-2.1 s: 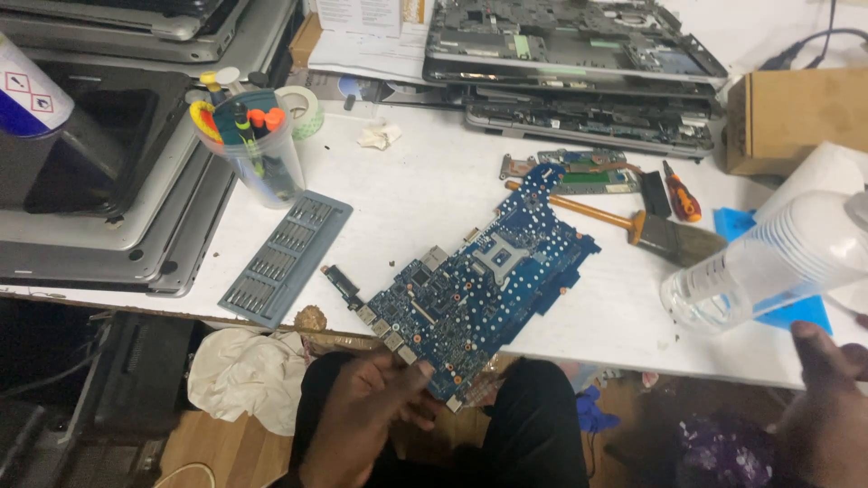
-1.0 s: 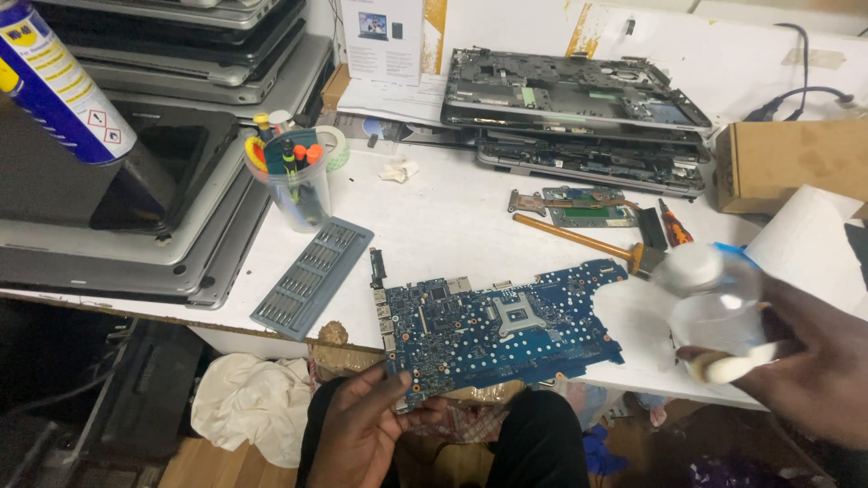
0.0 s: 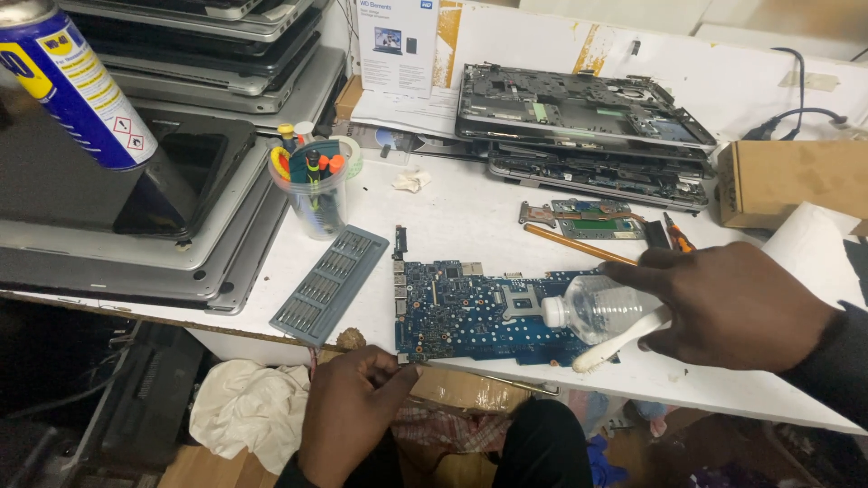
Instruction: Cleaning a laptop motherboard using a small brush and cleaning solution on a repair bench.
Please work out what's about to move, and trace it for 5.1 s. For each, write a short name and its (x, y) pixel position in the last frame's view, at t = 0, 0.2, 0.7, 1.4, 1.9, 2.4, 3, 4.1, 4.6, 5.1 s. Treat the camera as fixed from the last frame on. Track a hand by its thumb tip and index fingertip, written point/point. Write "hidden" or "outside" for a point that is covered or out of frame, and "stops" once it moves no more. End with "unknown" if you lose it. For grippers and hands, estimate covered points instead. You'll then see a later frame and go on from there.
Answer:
clear plastic bottle of cleaning solution: (613, 306) (596, 307) (590, 304) (577, 296) (574, 306) (582, 303) (639, 290) (742, 289) stops
white toothbrush: (627, 338) (602, 340) (593, 337) (581, 335) (581, 349) (589, 348) (676, 326) (512, 339) (529, 319) (547, 307)
left hand: (415, 371)/(396, 387) (412, 358)/(392, 352) (461, 362)/(449, 347) (459, 354)/(449, 343) (461, 354)/(451, 341) (460, 353)/(451, 341) (460, 357)/(452, 341) (441, 355)/(440, 339) stops
right hand: (652, 345)/(609, 266) (637, 336)/(587, 274) (634, 316)/(594, 277) (630, 306)/(576, 266) (631, 307)/(576, 276) (638, 309)/(592, 280) (657, 336)/(648, 261) (563, 325)/(540, 321) (564, 331)/(544, 318) (581, 340)/(551, 318)

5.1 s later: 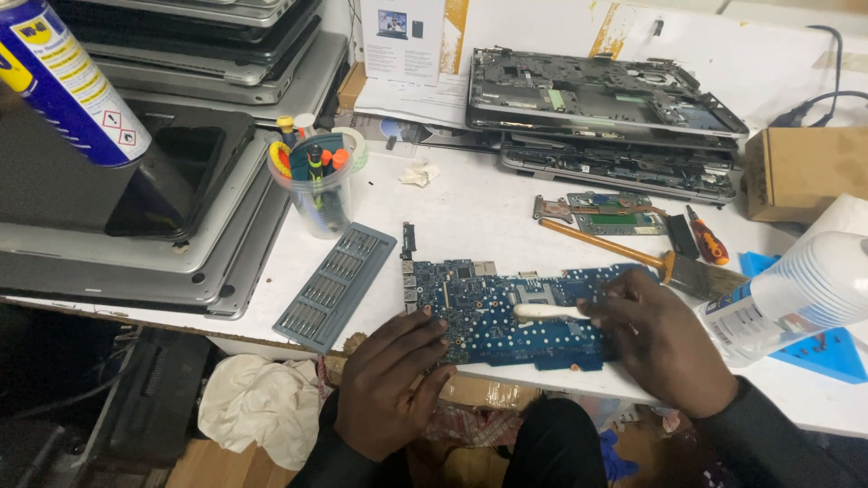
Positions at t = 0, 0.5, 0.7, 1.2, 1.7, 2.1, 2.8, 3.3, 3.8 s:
white toothbrush: (562, 312) (517, 316) (507, 313) (522, 351) (534, 343) (529, 320) (517, 310) (537, 303) (553, 315)
right hand: (598, 347)/(566, 323) (555, 322)/(539, 306) (549, 321)/(528, 305) (586, 345)/(558, 327) (582, 344)/(560, 327) (586, 322)/(565, 309) (563, 312)/(546, 295) (575, 318)/(554, 305) (591, 343)/(567, 320)

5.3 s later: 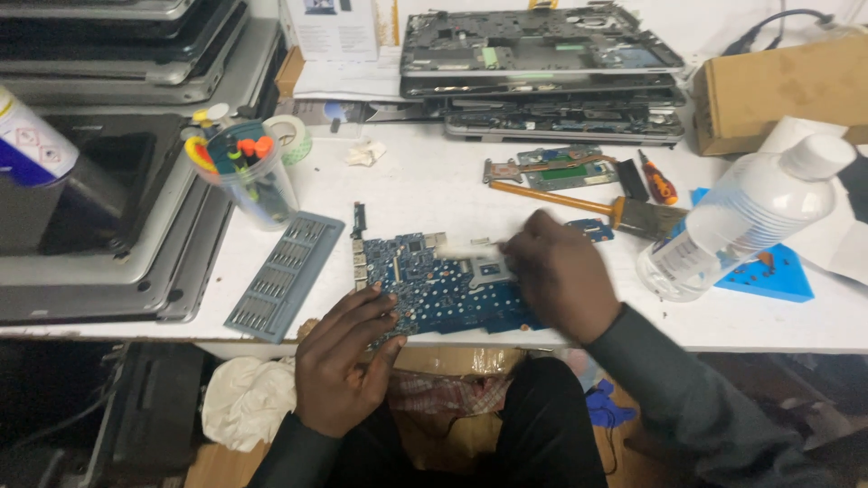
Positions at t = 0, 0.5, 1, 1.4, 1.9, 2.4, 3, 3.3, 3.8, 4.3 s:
clear plastic bottle of cleaning solution: (739, 220) (739, 220) (729, 211) (601, 228) (579, 220) (573, 219) (606, 230) (599, 220) (576, 223) (641, 227)
white toothbrush: (481, 249) (649, 244) (737, 236) (601, 258) (564, 247) (555, 247) (593, 260) (586, 246) (561, 252) (639, 259)
left hand: (401, 334)/(400, 322) (412, 339)/(399, 315) (447, 348)/(436, 231) (443, 350)/(438, 239) stops
right hand: (523, 254)/(505, 240) (661, 267)/(670, 239) (685, 244)/(735, 193) (627, 261)/(590, 184) (608, 214)/(580, 191) (601, 209)/(580, 191) (642, 226)/(614, 207) (636, 219)/(625, 203) (610, 224)/(586, 197) (649, 272)/(645, 193)

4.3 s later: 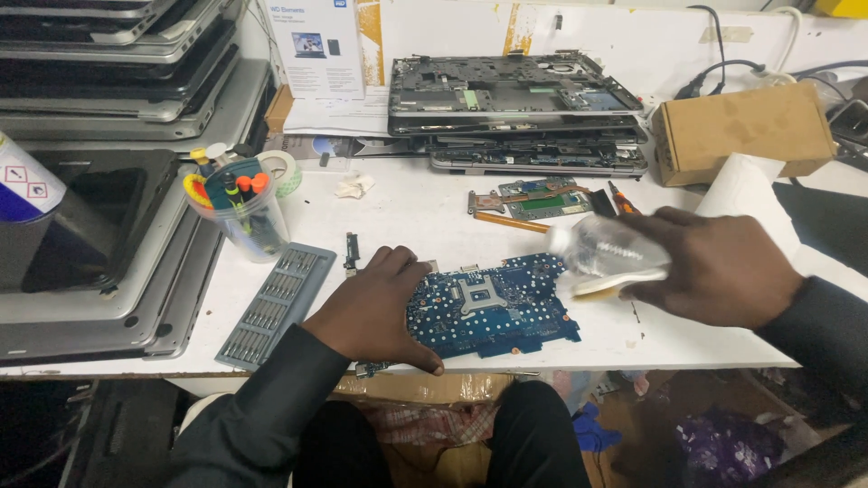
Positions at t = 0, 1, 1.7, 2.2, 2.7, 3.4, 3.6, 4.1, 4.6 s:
clear plastic bottle of cleaning solution: (617, 252) (696, 247) stops
white toothbrush: (617, 282) (529, 294) (512, 284) (504, 275) (494, 287) (495, 281) (492, 309) (484, 291) (499, 314)
right hand: (627, 294)/(619, 221) (572, 328)/(545, 292) (562, 339)/(532, 293) (547, 327)/(522, 285) (546, 320)/(515, 286) (529, 326)/(505, 288) (533, 358)/(502, 316) (525, 356)/(499, 310) (532, 370)/(515, 321)

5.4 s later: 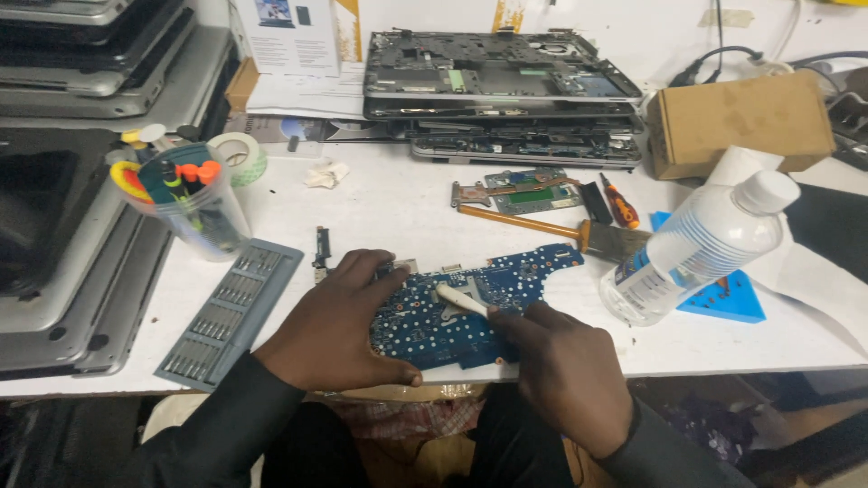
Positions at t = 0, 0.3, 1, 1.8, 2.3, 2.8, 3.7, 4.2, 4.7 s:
clear plastic bottle of cleaning solution: (694, 248) (694, 248) (694, 248) (694, 248) (694, 248) (693, 251) (640, 328) (628, 337) (598, 333)
white toothbrush: (472, 304) (473, 314) (457, 287) (504, 299) (542, 319) (741, 277) (652, 371) (648, 383) (604, 378)
left hand: (420, 384)/(412, 266) (421, 384)/(411, 268) (419, 385)/(409, 263) (419, 383)/(411, 264) (415, 383)/(408, 263) (418, 403)/(429, 260) (509, 389)/(472, 273) (512, 393)/(467, 272) (498, 405)/(458, 278)
right hand: (522, 366)/(492, 325) (526, 369)/(494, 326) (495, 337)/(469, 299) (553, 343)/(527, 299) (578, 366)/(565, 330) (677, 287)/(734, 233) (698, 368)/(639, 281) (706, 357)/(633, 293) (671, 346)/(606, 290)

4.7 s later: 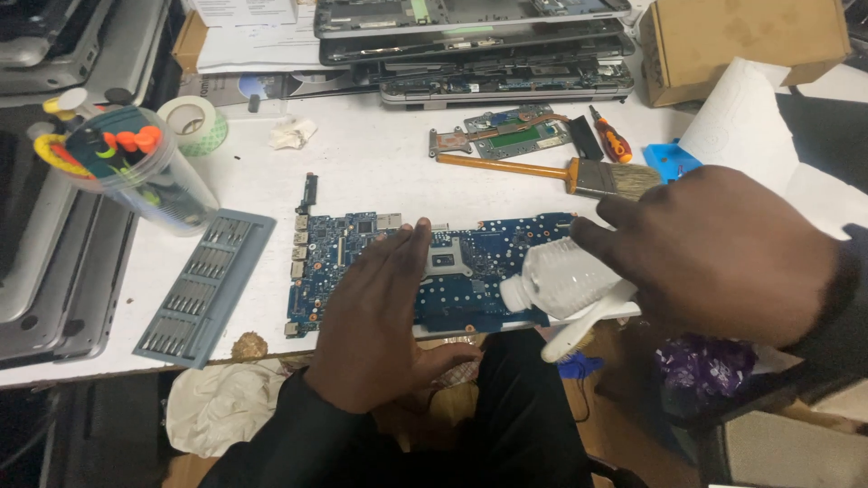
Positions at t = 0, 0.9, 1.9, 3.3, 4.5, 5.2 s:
clear plastic bottle of cleaning solution: (583, 275) (612, 276) (741, 195) (731, 191) stops
white toothbrush: (591, 320) (635, 320) (750, 234) (526, 308) (511, 289) (540, 298)
left hand: (482, 355)/(428, 229) (478, 339)/(429, 234) (471, 337)/(434, 244) (444, 336)/(405, 292) (445, 336)/(403, 288) (445, 334)/(409, 290)
right hand: (660, 281)/(591, 230) (675, 314)/(646, 243) (694, 240)/(750, 231) (582, 330)/(549, 312) (543, 317)/(530, 299) (591, 327)/(561, 309)

